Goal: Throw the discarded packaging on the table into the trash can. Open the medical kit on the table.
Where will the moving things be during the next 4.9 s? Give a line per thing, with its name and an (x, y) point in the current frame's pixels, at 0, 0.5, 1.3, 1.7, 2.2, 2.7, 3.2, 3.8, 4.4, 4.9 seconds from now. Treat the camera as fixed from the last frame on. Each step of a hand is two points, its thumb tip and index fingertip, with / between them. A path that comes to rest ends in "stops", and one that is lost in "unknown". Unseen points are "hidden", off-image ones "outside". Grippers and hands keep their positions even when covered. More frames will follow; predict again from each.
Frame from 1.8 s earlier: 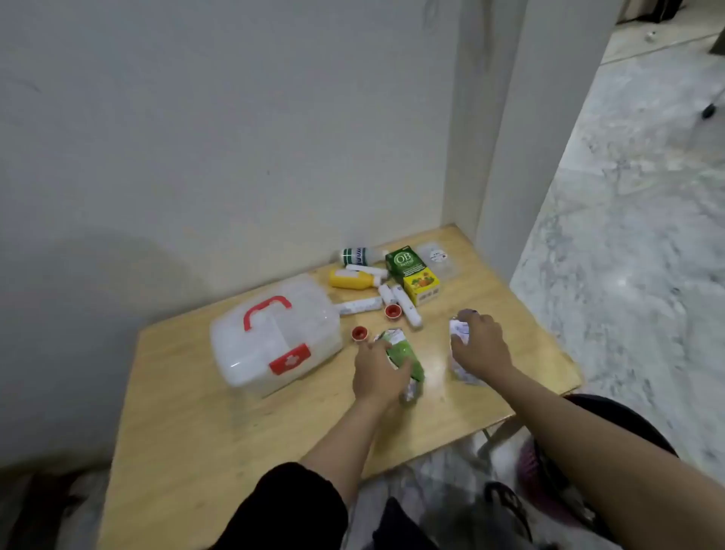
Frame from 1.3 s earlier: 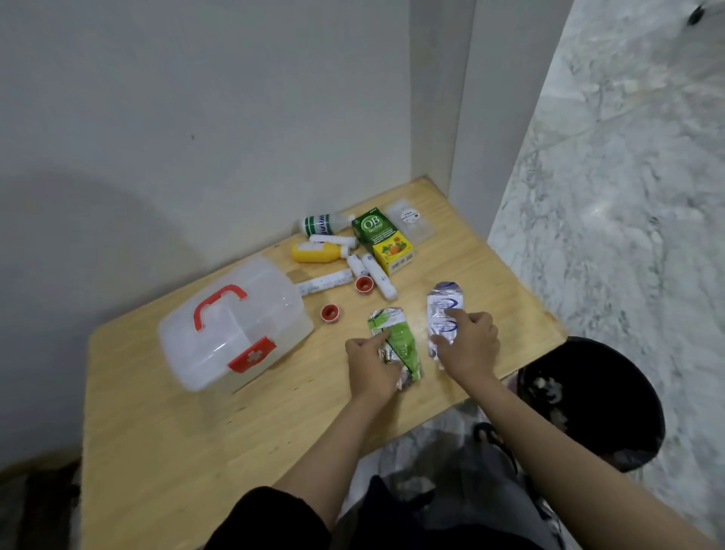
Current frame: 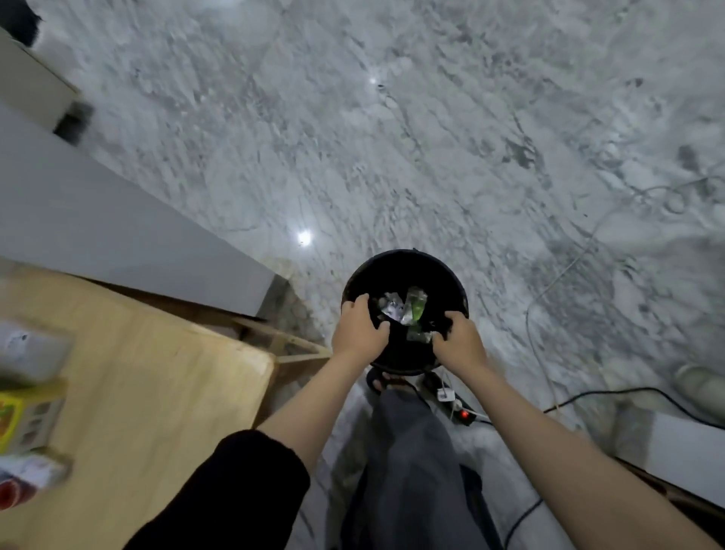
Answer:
left hand: (387, 318)/(365, 291) (226, 371)/(204, 339) outside outside outside outside outside outside outside outside
right hand: (433, 332)/(446, 312) (281, 343)/(284, 317) outside outside outside outside outside outside outside outside

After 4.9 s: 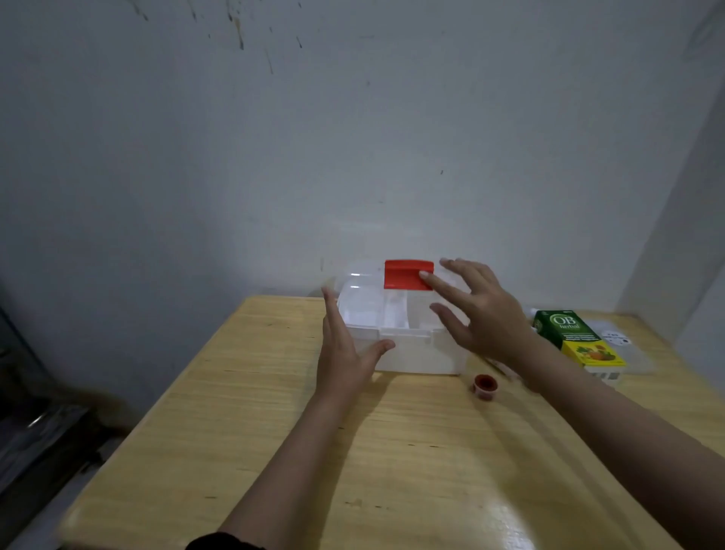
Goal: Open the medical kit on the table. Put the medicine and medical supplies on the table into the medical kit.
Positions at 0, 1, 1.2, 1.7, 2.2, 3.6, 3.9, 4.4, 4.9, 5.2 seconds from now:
long white gauze roll: (561, 378) (561, 378) (561, 378) (560, 382) (532, 319) (393, 301) stops
green and yellow medicine box: (579, 345) (579, 345) (579, 345) (579, 345) (579, 345) (578, 344) (577, 341) (503, 289) (428, 311) (425, 309)
left hand: (395, 338)/(324, 284) (387, 343)/(338, 294) (391, 340)/(341, 291) (381, 325)/(342, 294) stops
right hand: (434, 304)/(425, 271) (468, 244)/(478, 216) (527, 319)/(527, 301) (563, 406)/(557, 388) (536, 340)/(546, 327) (586, 357)/(607, 346) (571, 359)/(587, 353) (529, 288)/(529, 272) (426, 298)/(432, 291) (424, 294)/(428, 284)

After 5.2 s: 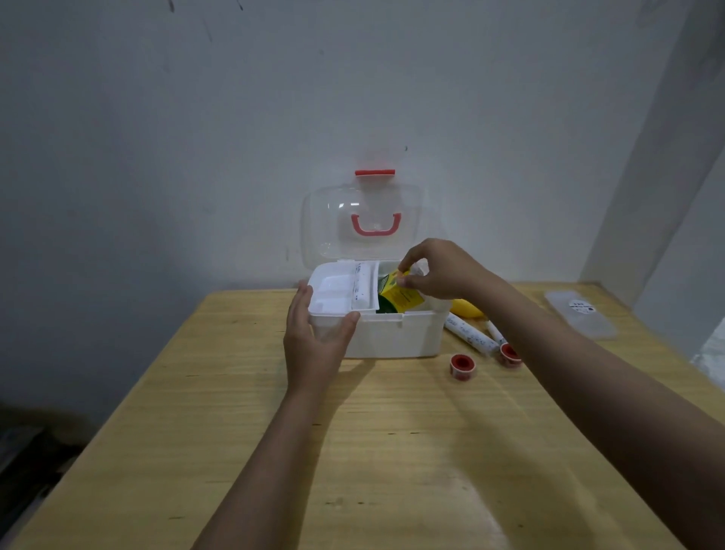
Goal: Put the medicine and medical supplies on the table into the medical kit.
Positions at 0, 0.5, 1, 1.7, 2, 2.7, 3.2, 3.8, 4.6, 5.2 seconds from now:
flat clear plastic case: (580, 313) (580, 313) (576, 313) (571, 314) (543, 276) (394, 285) (390, 294) stops
short white gauze roll: (496, 332) (496, 332) (496, 332) (496, 332) (496, 332) hidden hidden (500, 329) (404, 277) (330, 302)
right hand: (395, 277)/(399, 267) (399, 308)/(400, 303) (539, 302)/(544, 291) (580, 328)/(592, 321) (548, 295)/(559, 281) (403, 291)/(407, 277) (380, 291)/(386, 282) (496, 318)/(503, 312) (406, 279)/(403, 271) (355, 276)/(354, 270)

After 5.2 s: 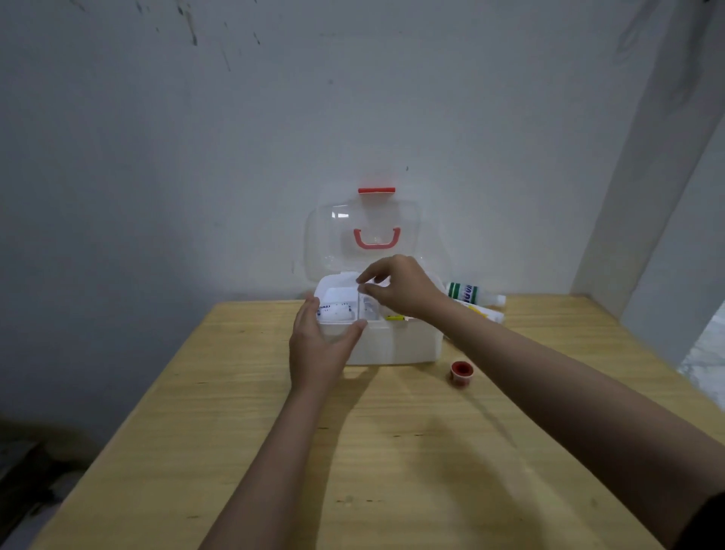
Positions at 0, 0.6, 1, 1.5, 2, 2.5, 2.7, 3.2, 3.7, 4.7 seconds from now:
white bottle with green label: (471, 295) (471, 295) (474, 293) (474, 258) (403, 305) (395, 305) stops
long white gauze roll: (468, 343) (468, 343) (468, 343) (468, 343) (468, 343) (468, 343) (468, 343) (474, 309) (477, 304) (478, 275)
long white gauze roll: (485, 311) (485, 311) (485, 311) (485, 311) (485, 311) (485, 311) (485, 311) (485, 311) (485, 311) (483, 260)
right hand: (361, 286)/(359, 280) (502, 302)/(504, 286) (500, 303)/(501, 295) (507, 255)/(504, 243) (408, 291)/(405, 276) (444, 290)/(441, 280) (479, 331)/(480, 326) (487, 321)/(491, 313) (501, 313)/(494, 313) (506, 277)/(499, 268)

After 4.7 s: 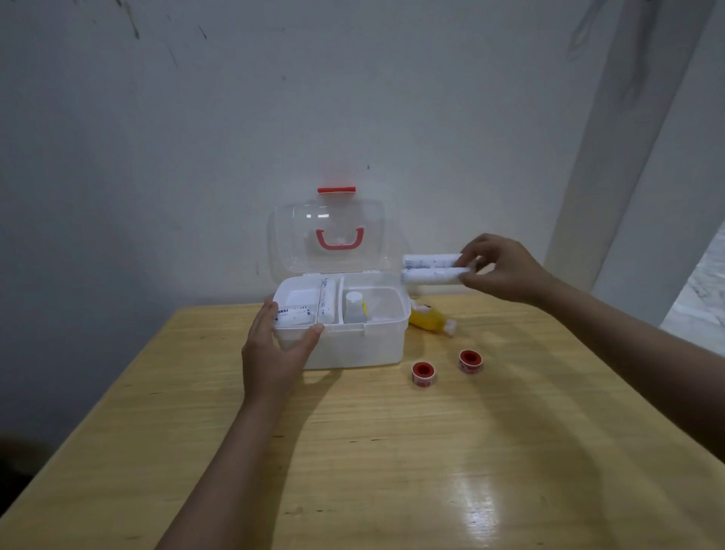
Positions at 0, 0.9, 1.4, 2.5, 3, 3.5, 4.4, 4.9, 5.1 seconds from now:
long white gauze roll: (436, 276) (387, 301) (387, 306) (387, 306) hidden hidden hidden hidden hidden
long white gauze roll: (434, 261) (380, 289) (380, 280) stops
yellow bottle with white cap: (429, 320) (429, 320) (428, 318) (401, 278) (387, 307) stops
red and white tape roll: (470, 361) (470, 361) (470, 361) (470, 361) (470, 361) (470, 361) (437, 374) (430, 385) (427, 391)
right hand: (464, 276)/(458, 268) (397, 279)/(389, 266) (439, 339)/(440, 321) (418, 242)/(413, 235) (383, 292)/(387, 290) (467, 358)/(469, 344) (419, 383)/(416, 368) (427, 368)/(423, 364) (422, 379)/(410, 366)

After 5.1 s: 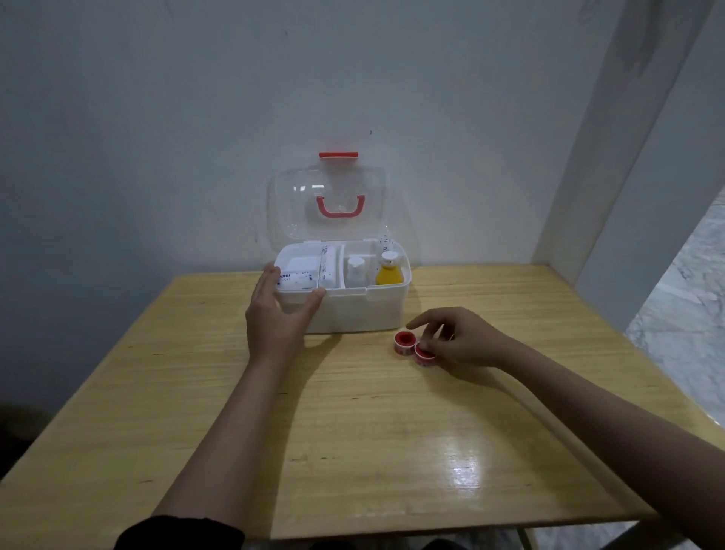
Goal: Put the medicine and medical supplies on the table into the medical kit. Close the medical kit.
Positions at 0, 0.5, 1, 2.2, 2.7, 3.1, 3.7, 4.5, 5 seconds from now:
red and white tape roll: (425, 354) (425, 360) (427, 334) (307, 263) (307, 263) (307, 263) hidden hidden hidden
red and white tape roll: (404, 341) (413, 343) (415, 312) (289, 258) (289, 258) (289, 258) hidden hidden hidden
left hand: (319, 290)/(277, 264) (318, 291)/(276, 265) (319, 291)/(277, 265) (322, 292)/(279, 265) (322, 293)/(277, 264) (321, 292)/(274, 258) (325, 290)/(282, 241) (308, 296)/(295, 255) (310, 289)/(298, 251)
right hand: (421, 343)/(409, 330) (420, 354)/(414, 346) (428, 325)/(418, 317) (310, 243)/(295, 245) (343, 181)/(343, 156) (352, 177)/(368, 155) (354, 280)/(361, 247) (347, 294)/(357, 263) (350, 289)/(359, 257)

